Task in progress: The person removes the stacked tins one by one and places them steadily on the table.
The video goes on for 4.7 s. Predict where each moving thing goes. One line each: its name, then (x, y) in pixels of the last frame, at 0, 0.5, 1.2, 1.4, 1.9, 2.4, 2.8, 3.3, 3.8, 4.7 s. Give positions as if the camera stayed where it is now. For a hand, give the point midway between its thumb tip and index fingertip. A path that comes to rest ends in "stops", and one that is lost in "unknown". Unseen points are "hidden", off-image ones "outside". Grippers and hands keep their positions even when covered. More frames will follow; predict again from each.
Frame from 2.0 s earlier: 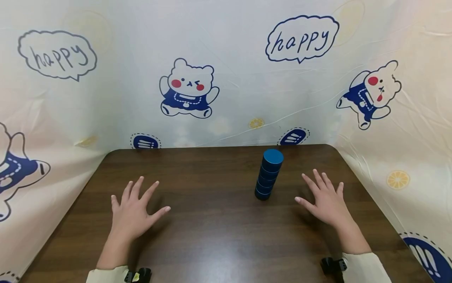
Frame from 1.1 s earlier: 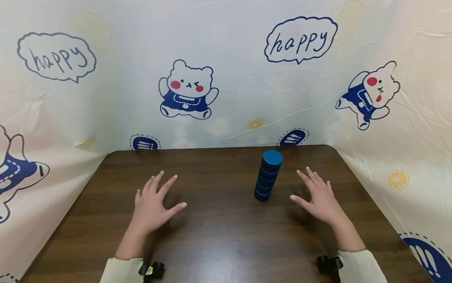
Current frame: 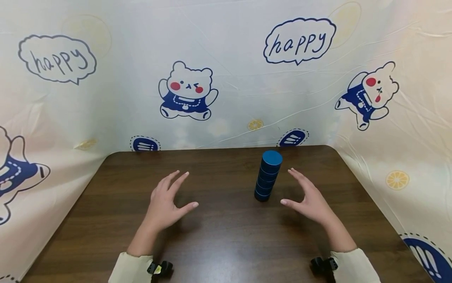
right hand: (279, 186) (274, 185) (268, 183) (266, 183) (263, 181) stops

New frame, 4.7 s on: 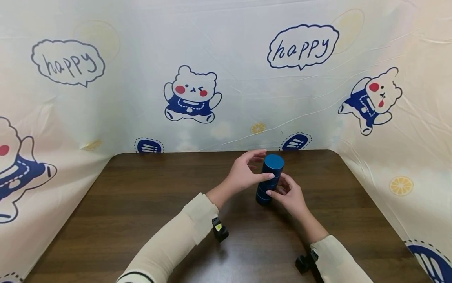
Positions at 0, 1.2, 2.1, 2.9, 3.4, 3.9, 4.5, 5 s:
round blue tin: (273, 164) (268, 164) (254, 160) (247, 163) (240, 167) (239, 173) (237, 175) (236, 178)
left hand: (264, 162) (261, 162) (247, 159) (240, 163) (234, 167) (232, 173) (231, 176) (229, 178)

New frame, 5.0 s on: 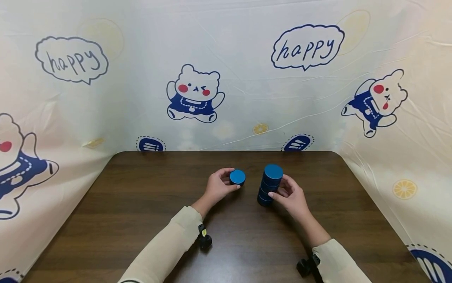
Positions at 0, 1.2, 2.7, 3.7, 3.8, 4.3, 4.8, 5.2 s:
left hand: (230, 178) (229, 180) (233, 172) (243, 172) (245, 172) (250, 172) (258, 172) (266, 175)

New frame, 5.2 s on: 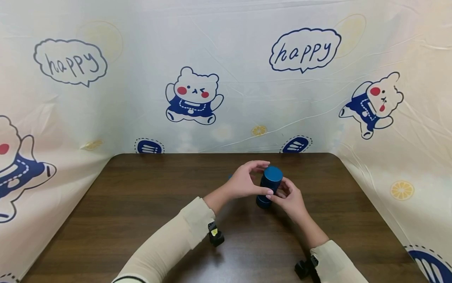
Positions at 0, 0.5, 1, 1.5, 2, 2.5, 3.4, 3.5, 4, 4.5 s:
round blue tin: (273, 176) (274, 178) (271, 177) (267, 178) (264, 180) (257, 180) (246, 180) (244, 180) (232, 179) (221, 177)
left hand: (265, 176) (268, 178) (265, 177) (261, 178) (258, 181) (251, 181) (239, 181) (237, 180) (226, 180) (215, 178)

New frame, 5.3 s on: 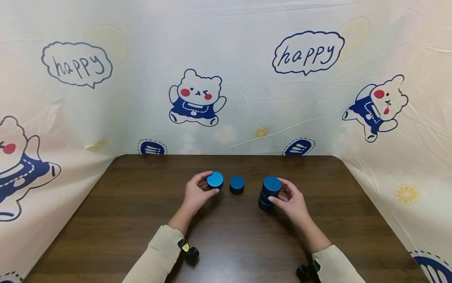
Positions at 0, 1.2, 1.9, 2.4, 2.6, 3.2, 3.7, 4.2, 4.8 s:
left hand: (209, 181) (208, 185) (207, 184) (206, 182) (207, 181) (210, 178) (213, 178) (222, 181) (238, 184)

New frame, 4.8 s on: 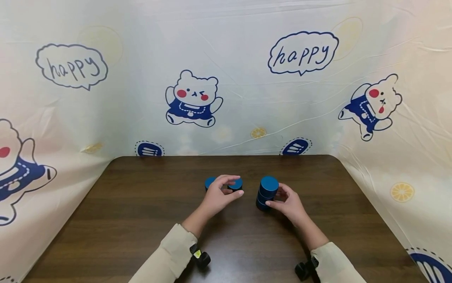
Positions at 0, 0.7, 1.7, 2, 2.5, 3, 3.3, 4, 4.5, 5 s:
round blue tin: (269, 186) (269, 186) (267, 186) (265, 186) (261, 186) (254, 185) (250, 184) (241, 184) (233, 185) (224, 186)
left hand: (235, 185) (251, 186) (261, 185) (260, 185) (255, 184) (248, 184) (244, 184) (234, 184) (226, 186) (217, 187)

